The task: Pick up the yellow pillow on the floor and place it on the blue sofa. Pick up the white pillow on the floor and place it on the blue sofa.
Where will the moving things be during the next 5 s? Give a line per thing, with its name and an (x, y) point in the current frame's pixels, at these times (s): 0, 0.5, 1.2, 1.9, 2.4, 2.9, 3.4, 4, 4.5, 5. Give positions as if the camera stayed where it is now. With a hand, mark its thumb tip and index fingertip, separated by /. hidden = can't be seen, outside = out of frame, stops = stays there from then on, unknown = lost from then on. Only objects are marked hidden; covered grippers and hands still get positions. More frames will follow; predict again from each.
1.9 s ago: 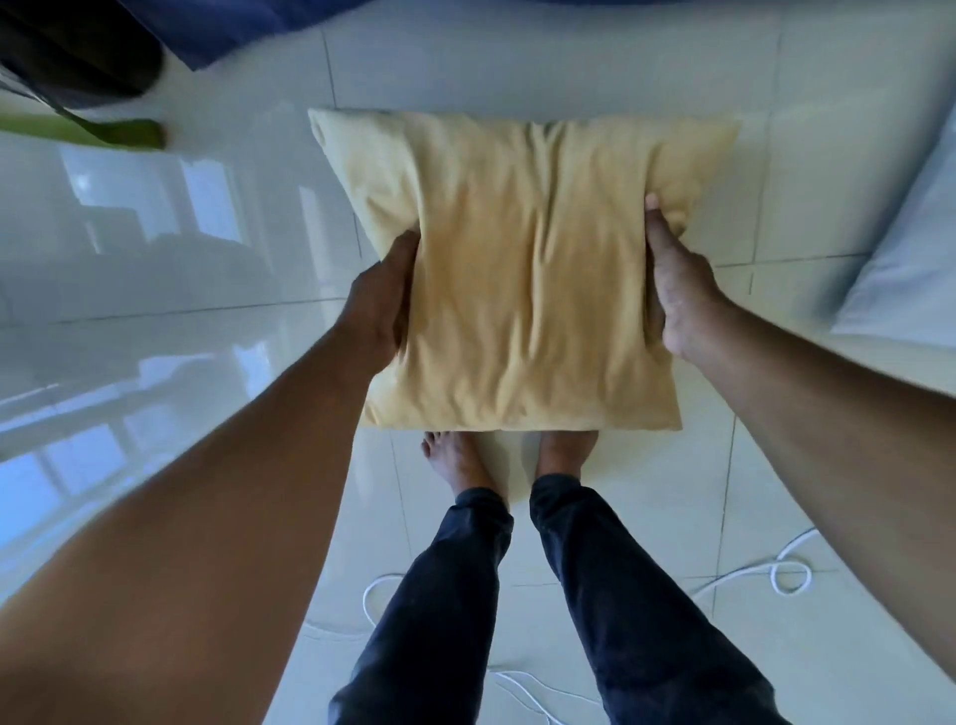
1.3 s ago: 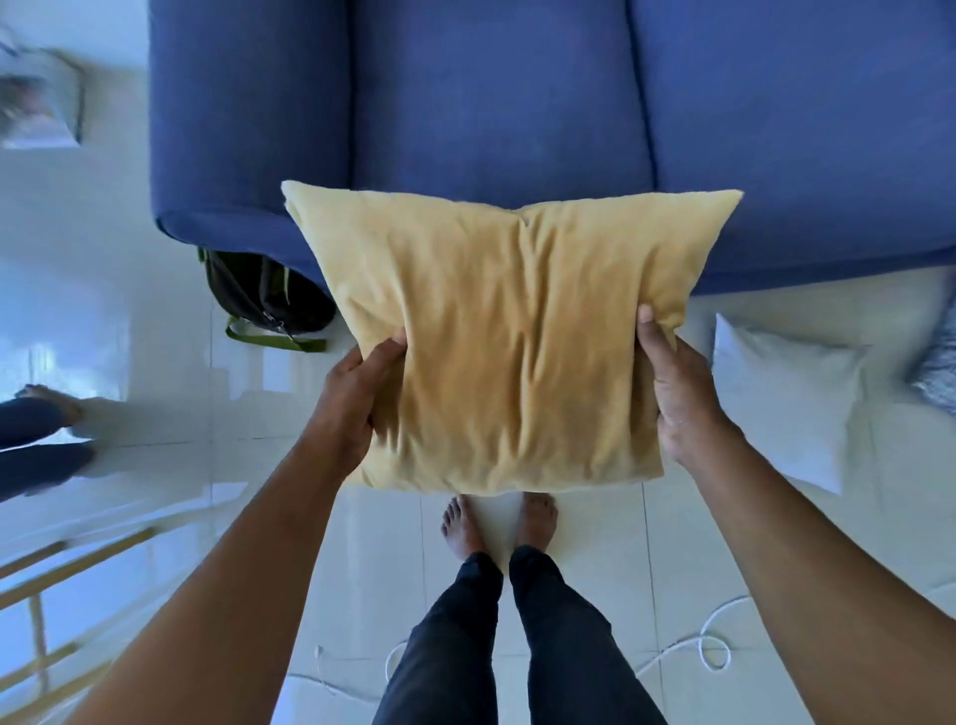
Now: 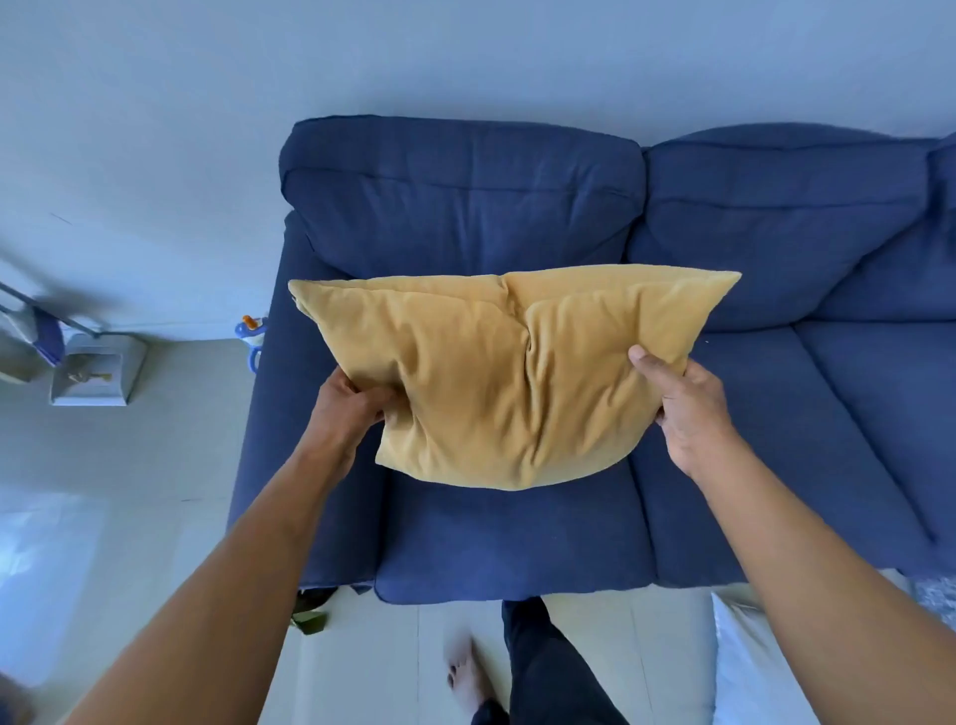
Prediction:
yellow pillow: (515, 374) (509, 310) (500, 309) (497, 319) stops
white pillow: (759, 673) (759, 673) (759, 673) (759, 673) (759, 673) (759, 673) (759, 673) (759, 673) (784, 701) outside
left hand: (397, 400)/(393, 373) (409, 313)/(407, 303) (411, 254)/(406, 250) (473, 287)/(468, 295) (730, 404)/(713, 357) outside outside (857, 673)/(835, 638) (833, 686)/(795, 654) outside
right hand: (632, 342)/(635, 344) (609, 273)/(608, 284) (588, 236)/(593, 244) (629, 275)/(650, 285) (819, 463)/(872, 468) outside outside outside outside outside

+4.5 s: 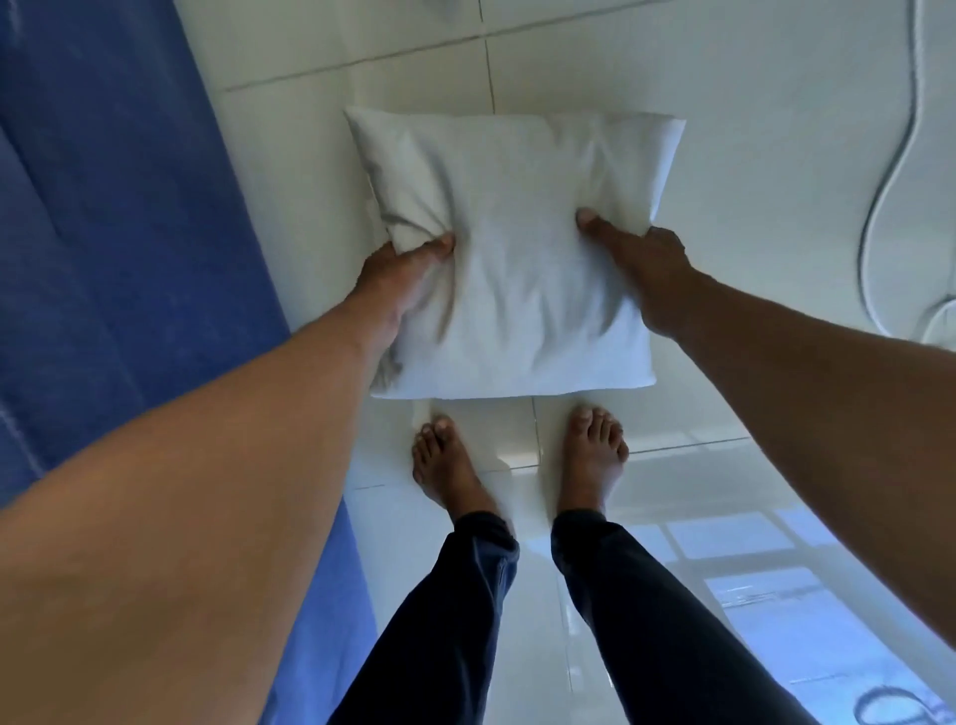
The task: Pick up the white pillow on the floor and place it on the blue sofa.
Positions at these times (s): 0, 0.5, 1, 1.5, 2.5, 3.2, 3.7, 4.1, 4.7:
white pillow: (515, 254) (543, 181) hidden hidden outside outside outside outside outside

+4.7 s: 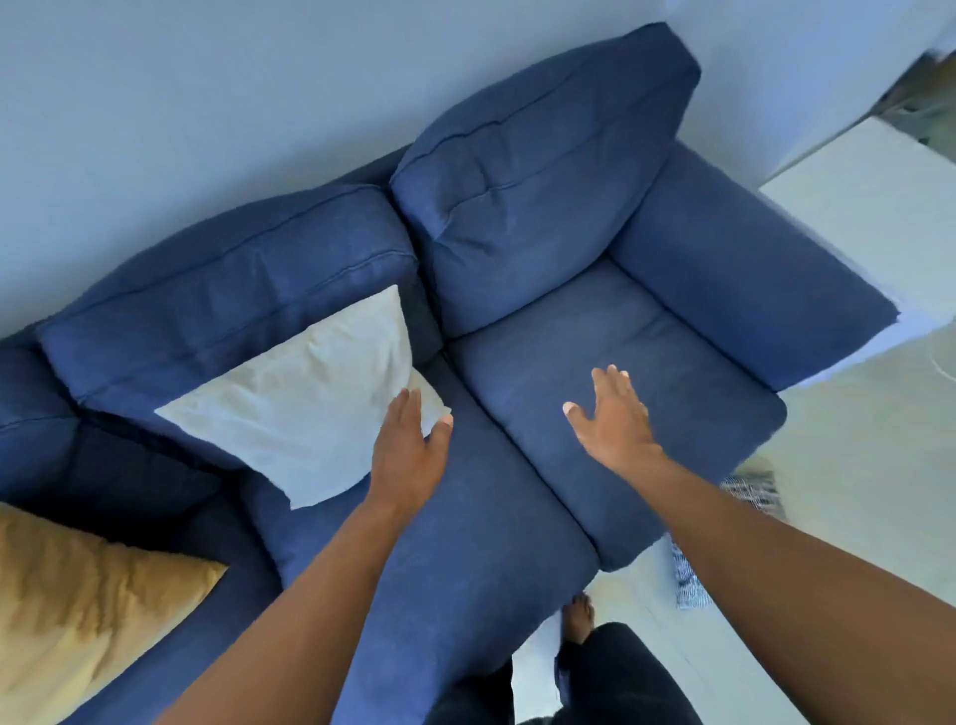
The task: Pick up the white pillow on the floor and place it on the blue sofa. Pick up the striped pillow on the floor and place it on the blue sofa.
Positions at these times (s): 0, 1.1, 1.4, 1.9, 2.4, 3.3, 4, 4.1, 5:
black and white striped pillow: (724, 538) (724, 538) (724, 538) (724, 538) (750, 541) outside (848, 338) (799, 320) (593, 250)
left hand: (449, 414)/(417, 388) (933, 517)/(907, 462) (890, 498)/(864, 459) (771, 501)/(751, 483) (755, 510)/(736, 507) outside (784, 330)/(766, 321) (747, 316)/(727, 310) (575, 277)/(547, 274)
right hand: (576, 405)/(606, 375) outside (949, 580)/outside (791, 562)/(808, 577) (797, 558)/(792, 568) outside (955, 300)/(948, 300) (899, 274)/(898, 270) (648, 223)/(644, 208)

